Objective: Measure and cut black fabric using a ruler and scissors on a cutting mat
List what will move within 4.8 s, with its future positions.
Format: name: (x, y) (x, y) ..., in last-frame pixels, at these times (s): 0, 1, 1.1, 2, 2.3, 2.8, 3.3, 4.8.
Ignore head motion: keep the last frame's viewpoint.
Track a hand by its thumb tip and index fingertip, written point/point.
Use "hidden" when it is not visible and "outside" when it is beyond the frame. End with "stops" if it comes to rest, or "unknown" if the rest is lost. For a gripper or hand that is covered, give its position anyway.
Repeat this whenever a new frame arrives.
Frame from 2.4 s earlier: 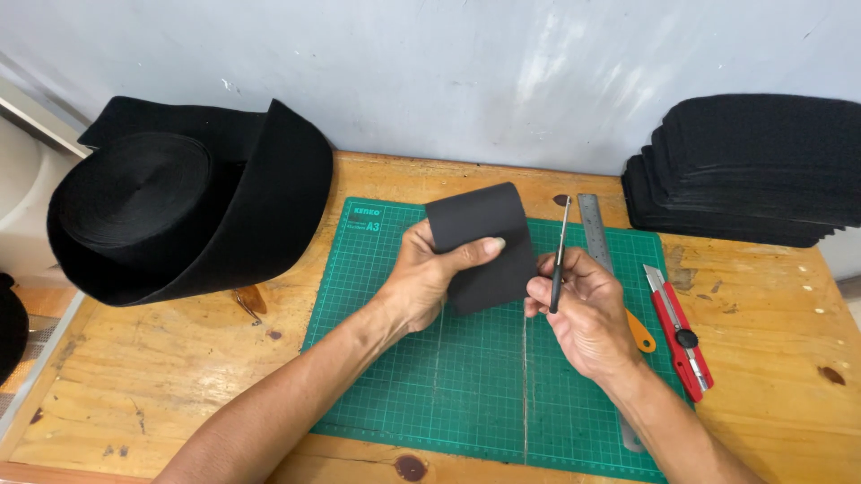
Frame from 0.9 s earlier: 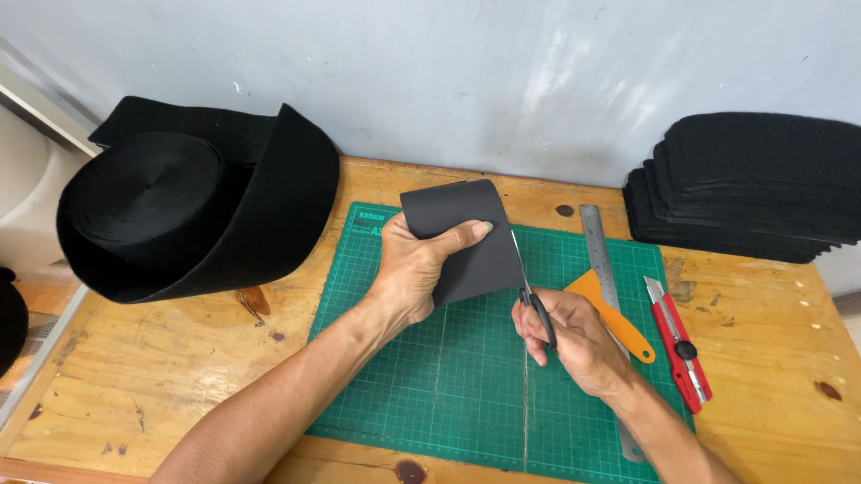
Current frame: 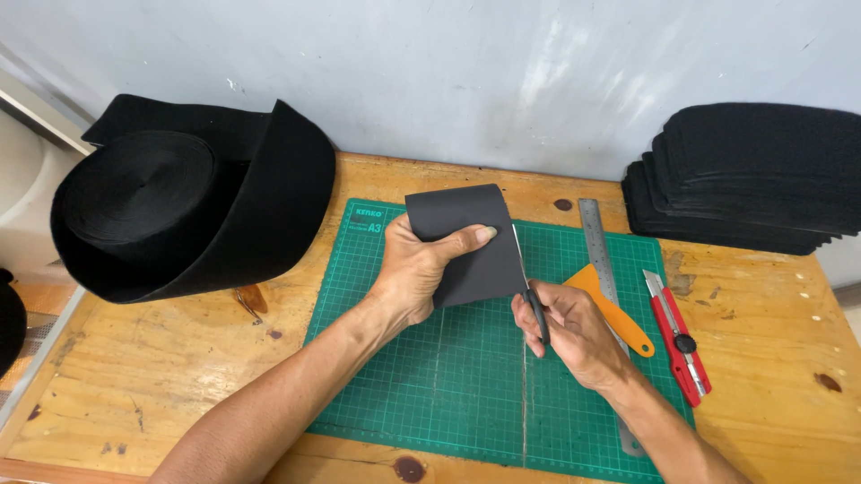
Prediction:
dark gray fabric strip: (467, 246) (471, 247) (472, 248) (466, 245) (465, 234) (461, 232) (470, 240) (455, 225)
black-handled scissors: (527, 282) (528, 278) (528, 281) (529, 278) (526, 281) (525, 281) (568, 255) (527, 282)
left hand: (492, 228)/(475, 218) (496, 238)/(475, 225) (500, 239)/(479, 225) (492, 231)/(473, 218) (490, 228)/(469, 216) (488, 227)/(468, 215) (497, 236)/(476, 221) (481, 214)/(462, 204)
right hand: (514, 306)/(529, 334) (515, 303)/(529, 331) (517, 310)/(529, 332) (524, 297)/(528, 328) (513, 303)/(527, 334) (515, 304)/(526, 332) (537, 278)/(536, 280) (516, 309)/(519, 322)

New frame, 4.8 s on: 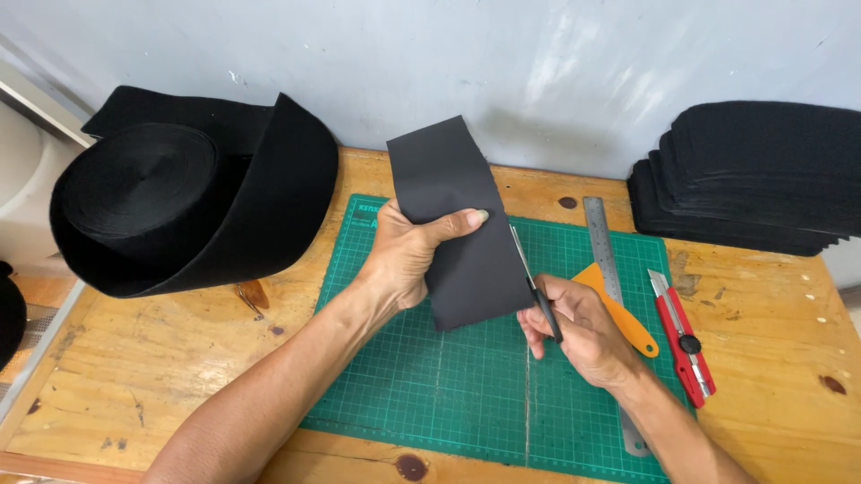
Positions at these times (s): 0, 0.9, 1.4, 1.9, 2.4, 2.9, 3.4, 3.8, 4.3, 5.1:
dark gray fabric strip: (460, 223) (472, 241) (471, 240) (472, 239) (472, 237) (473, 241) (474, 242) (478, 244) (465, 233) (471, 243)
left hand: (486, 212)/(467, 202) (498, 228)/(479, 218) (501, 233)/(482, 223) (508, 239)/(488, 227) (505, 241)/(485, 228) (505, 242)/(486, 227) (503, 241)/(484, 228) (506, 238)/(488, 228) (490, 221)/(470, 209) (502, 231)/(482, 221)
right hand: (521, 309)/(523, 321) (518, 305)/(530, 330) (518, 304)/(531, 330) (519, 308)/(531, 332) (515, 308)/(529, 330) (519, 302)/(536, 330) (520, 303)/(535, 330) (513, 305)/(523, 313) (530, 295)/(532, 316) (522, 303)/(538, 333)

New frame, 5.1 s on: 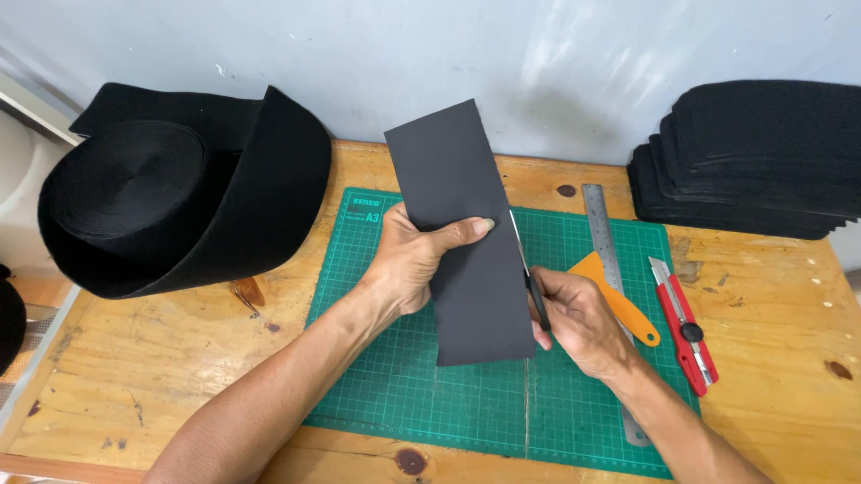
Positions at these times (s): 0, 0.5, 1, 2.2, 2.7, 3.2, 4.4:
dark gray fabric strip: (465, 235) (468, 239) (469, 243) (465, 250) (470, 255) (472, 259) (475, 267)

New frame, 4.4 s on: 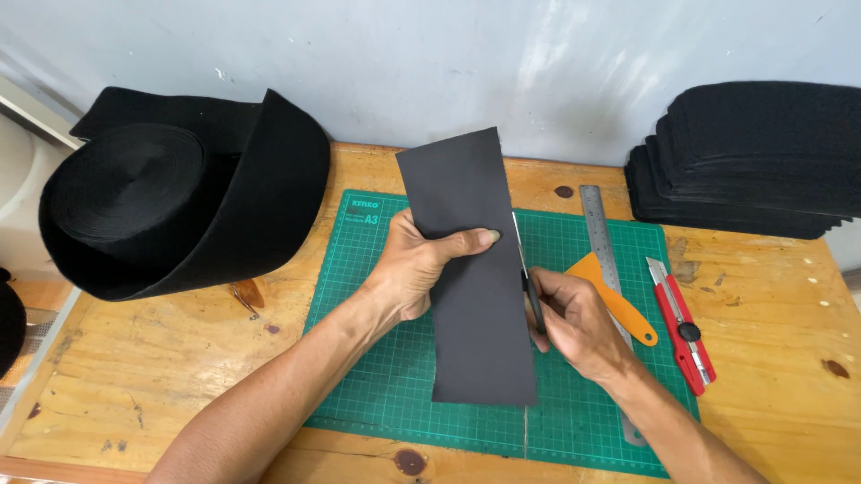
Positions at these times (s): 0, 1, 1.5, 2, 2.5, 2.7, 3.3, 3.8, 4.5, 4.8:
dark gray fabric strip: (472, 268) (470, 262) (472, 260) (463, 284) (465, 284) (467, 287) (474, 299) (474, 307) (478, 310) (480, 319)
black-handled scissors: (526, 272) (524, 271) (540, 260) (518, 281) (527, 271) stops
left hand: (500, 237)/(481, 222) (496, 232)/(477, 218) (497, 231)/(476, 218) (475, 215)/(454, 205) (479, 210)/(457, 203) (483, 212)/(460, 203) (493, 224)/(470, 215) (495, 230)/(474, 221) (499, 235)/(478, 226) (504, 245)/(483, 233)
right hand: (508, 295)/(525, 325) (514, 292)/(529, 321) (530, 271)/(528, 308) (501, 305)/(515, 323) (516, 290)/(520, 317) (513, 293)/(519, 315) (509, 300)/(522, 331) (512, 298)/(528, 328) stops

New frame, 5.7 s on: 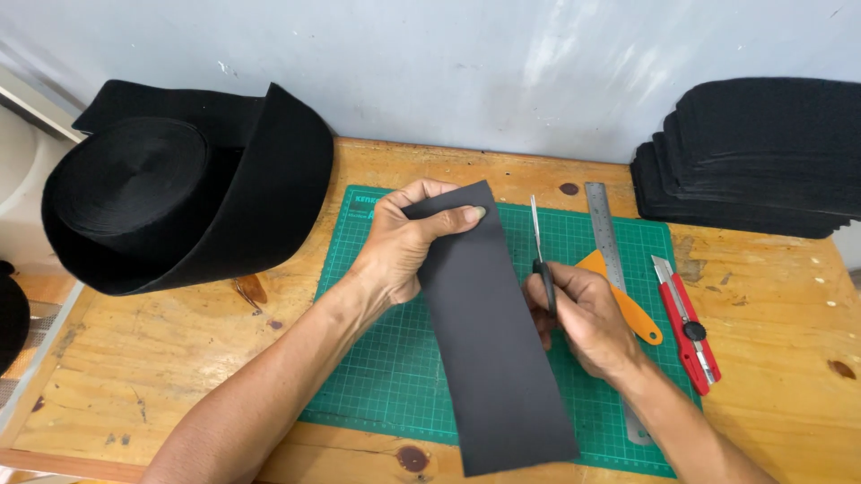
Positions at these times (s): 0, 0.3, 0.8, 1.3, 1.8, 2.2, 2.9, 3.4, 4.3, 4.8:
dark gray fabric strip: (486, 328) (486, 330) (490, 340) (489, 345) (489, 350) (485, 353) (484, 339) (486, 265) (481, 223) (432, 277)
black-handled scissors: (542, 261) (521, 280) (525, 278) (524, 275) (527, 275) (527, 274) (533, 267) (548, 253) (587, 231) (537, 257)
left hand: (479, 214)/(464, 200) (482, 218)/(467, 204) (493, 228)/(481, 207) (496, 232)/(487, 215) (499, 235)/(492, 224) (502, 238)/(494, 226) (493, 232)/(486, 217) (425, 167)/(415, 161) (542, 346)/(540, 326) (508, 285)/(498, 218)
right hand: (523, 279)/(527, 309) (508, 299)/(516, 327) (510, 297)/(526, 331) (510, 294)/(526, 328) (510, 296)/(529, 326) (509, 296)/(526, 322) (522, 284)/(538, 316) (533, 291)/(547, 273) (567, 259)/(586, 243) (517, 287)/(534, 266)

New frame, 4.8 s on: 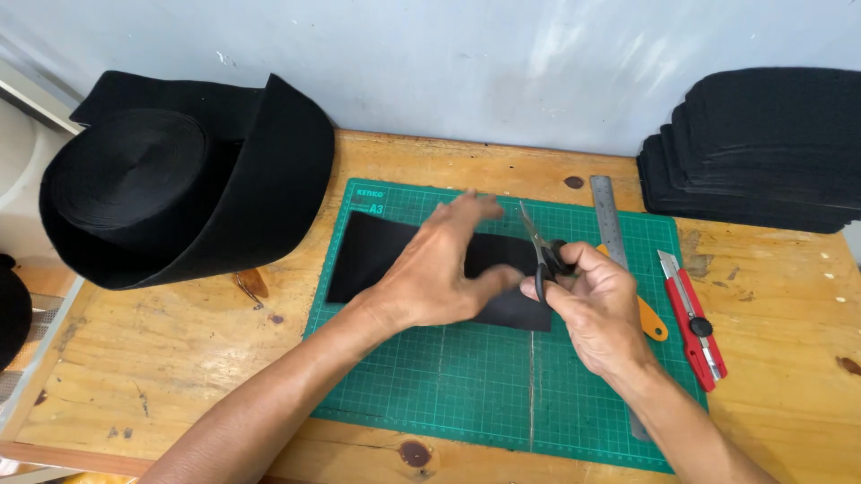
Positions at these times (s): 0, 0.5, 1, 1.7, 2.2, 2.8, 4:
dark gray fabric strip: (433, 272) (421, 295) (402, 270) (410, 271) (431, 257) (438, 267) (440, 268)
black-handled scissors: (541, 251) (562, 247) (522, 282) (569, 251) (545, 275) (543, 284) (546, 290)
left hand: (510, 280)/(501, 212) (496, 264)/(491, 253) (470, 238)/(452, 205) (487, 246)/(489, 217) (513, 231)/(514, 195) (522, 243)/(517, 216) (523, 243)/(517, 217)
right hand: (520, 282)/(538, 260) (541, 266)/(535, 278) (515, 304)/(525, 328) (564, 261)/(560, 306) (543, 290)/(531, 323) (540, 301)/(527, 331) (536, 316)/(542, 341)

